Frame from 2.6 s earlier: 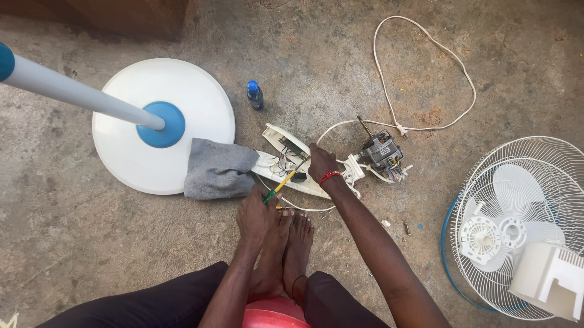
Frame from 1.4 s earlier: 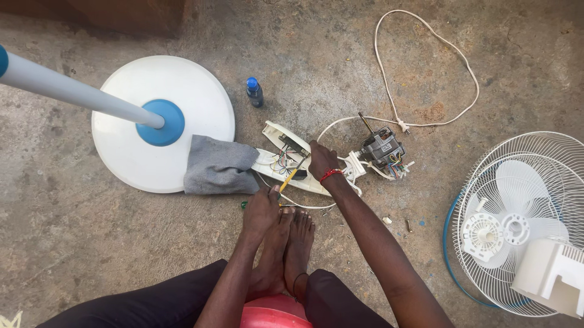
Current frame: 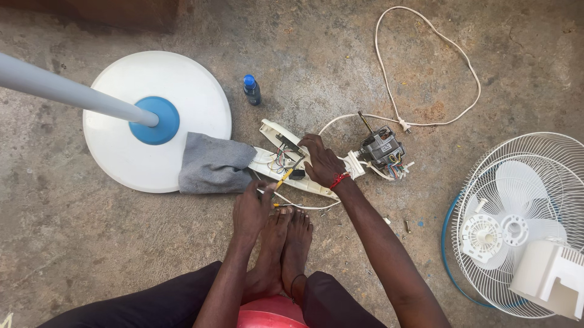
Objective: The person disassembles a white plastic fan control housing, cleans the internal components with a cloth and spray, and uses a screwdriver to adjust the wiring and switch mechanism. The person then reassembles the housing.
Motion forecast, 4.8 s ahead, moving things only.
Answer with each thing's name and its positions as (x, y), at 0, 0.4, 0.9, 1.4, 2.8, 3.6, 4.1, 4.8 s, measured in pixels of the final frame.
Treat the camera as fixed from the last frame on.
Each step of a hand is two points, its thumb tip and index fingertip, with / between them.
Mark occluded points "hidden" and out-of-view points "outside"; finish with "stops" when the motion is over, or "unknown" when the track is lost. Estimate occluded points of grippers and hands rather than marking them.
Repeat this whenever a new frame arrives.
green-handled screwdriver with yellow shaft: (281, 181) (280, 181) (280, 180) (258, 163) (265, 150) (260, 151) stops
left hand: (274, 188)/(265, 189) (272, 189)/(265, 199) (278, 189)/(265, 186) (257, 174)/(246, 172) (262, 165)/(256, 159) (261, 159)/(251, 157) (250, 164)/(245, 155) (260, 161)/(247, 156)
right hand: (306, 163)/(304, 142) (302, 161)/(302, 153) (303, 158)/(304, 153) (303, 158)/(301, 155) (302, 161)/(302, 160) stops

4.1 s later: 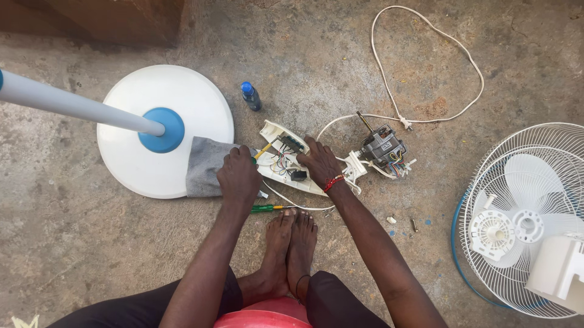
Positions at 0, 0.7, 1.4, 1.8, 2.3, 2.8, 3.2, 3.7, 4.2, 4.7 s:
left hand: (250, 166)/(245, 159) (259, 163)/(246, 159) (258, 162)/(243, 157) (262, 166)/(247, 151) (260, 168)/(243, 156) (262, 167)/(246, 158) (252, 156)/(244, 166) stops

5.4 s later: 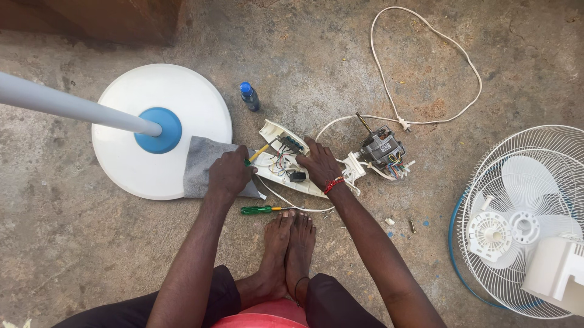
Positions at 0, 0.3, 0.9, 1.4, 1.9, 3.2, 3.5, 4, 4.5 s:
green-handled screwdriver with yellow shaft: (255, 156) (259, 156) (258, 153) (232, 181) (241, 175) (233, 204) (217, 213) (220, 240) (221, 237)
white housing cover with button holes: (296, 142) (296, 142) (297, 143) (298, 143) (300, 143) (308, 159) (308, 159) (308, 159) (308, 152)
left hand: (258, 169)/(245, 162) (267, 170)/(249, 161) (260, 163)/(250, 159) (266, 148)/(264, 141) (281, 141)/(278, 139) (304, 194)/(292, 185) (285, 192)/(273, 186) (276, 210)/(269, 203) (276, 204)/(269, 199)
right hand: (303, 163)/(304, 164) (304, 163)/(304, 164) (307, 161)/(304, 164) (306, 163)/(303, 163) (306, 163)/(305, 164) (314, 184)/(305, 182) (343, 172)/(339, 166) (351, 145)/(352, 133) (338, 167)/(340, 158)

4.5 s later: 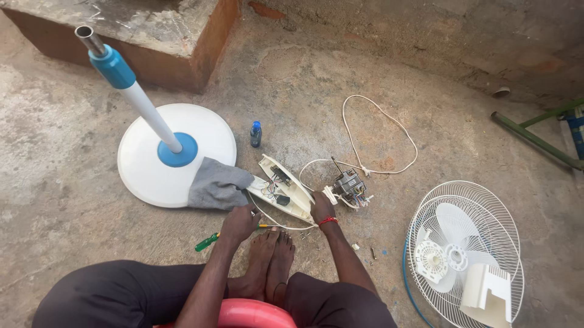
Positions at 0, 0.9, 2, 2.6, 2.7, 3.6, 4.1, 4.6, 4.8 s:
green-handled screwdriver with yellow shaft: (209, 241) (240, 223) (256, 237) (255, 235) (253, 235) (247, 234) stops
white housing cover with button holes: (288, 183) (283, 194) (284, 187) (285, 188) (288, 184) (301, 188) stops
switch block with blue buttons: (280, 175) (274, 196) (274, 192) (275, 192) (274, 191) (270, 198) stops
left hand: (262, 215)/(256, 212) (272, 190)/(265, 185) (271, 188)/(267, 182) (271, 189)/(266, 182) (269, 191)/(264, 182) (261, 196)/(262, 189) stops
right hand: (310, 200)/(312, 194) (317, 217)/(312, 207) (316, 209)/(310, 197) (315, 210)/(312, 197) (320, 208)/(317, 196) (324, 196)/(325, 185) (300, 178)/(299, 169) (273, 203)/(276, 195) (269, 204)/(275, 191)

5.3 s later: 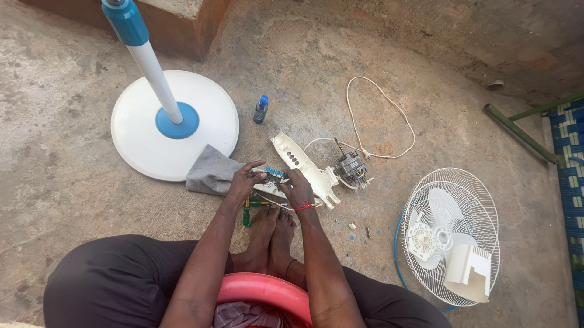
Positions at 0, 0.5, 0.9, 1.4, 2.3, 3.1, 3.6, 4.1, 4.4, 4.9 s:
green-handled screwdriver with yellow shaft: (246, 212) (241, 212) (232, 205) (221, 197) (217, 193) (217, 192) (219, 196) stops

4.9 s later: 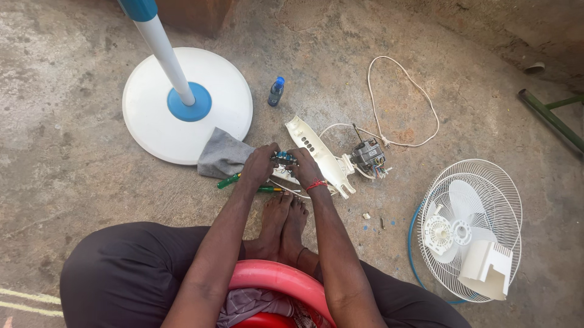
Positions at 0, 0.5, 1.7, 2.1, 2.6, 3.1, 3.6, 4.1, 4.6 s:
green-handled screwdriver with yellow shaft: (229, 180) (229, 180) (226, 180) (225, 181) (223, 189) (251, 208) stops
small bottle with blue cap: (276, 92) (276, 92) (276, 92) (276, 92) (276, 92) (276, 92) (284, 91) (274, 104) (261, 137)
left hand: (274, 160)/(276, 153) (273, 162)/(274, 155) (273, 164)/(275, 155) (272, 164)/(274, 155) (270, 166)/(273, 149) (262, 165)/(244, 161) (289, 94)/(280, 79) (271, 97)/(269, 96) (256, 119)/(264, 125)
right hand: (288, 169)/(289, 154) (287, 168)/(285, 151) (290, 168)/(282, 152) (285, 169)/(279, 154) (278, 173)/(279, 151) (293, 159)/(299, 148) (294, 161)/(303, 151) stops

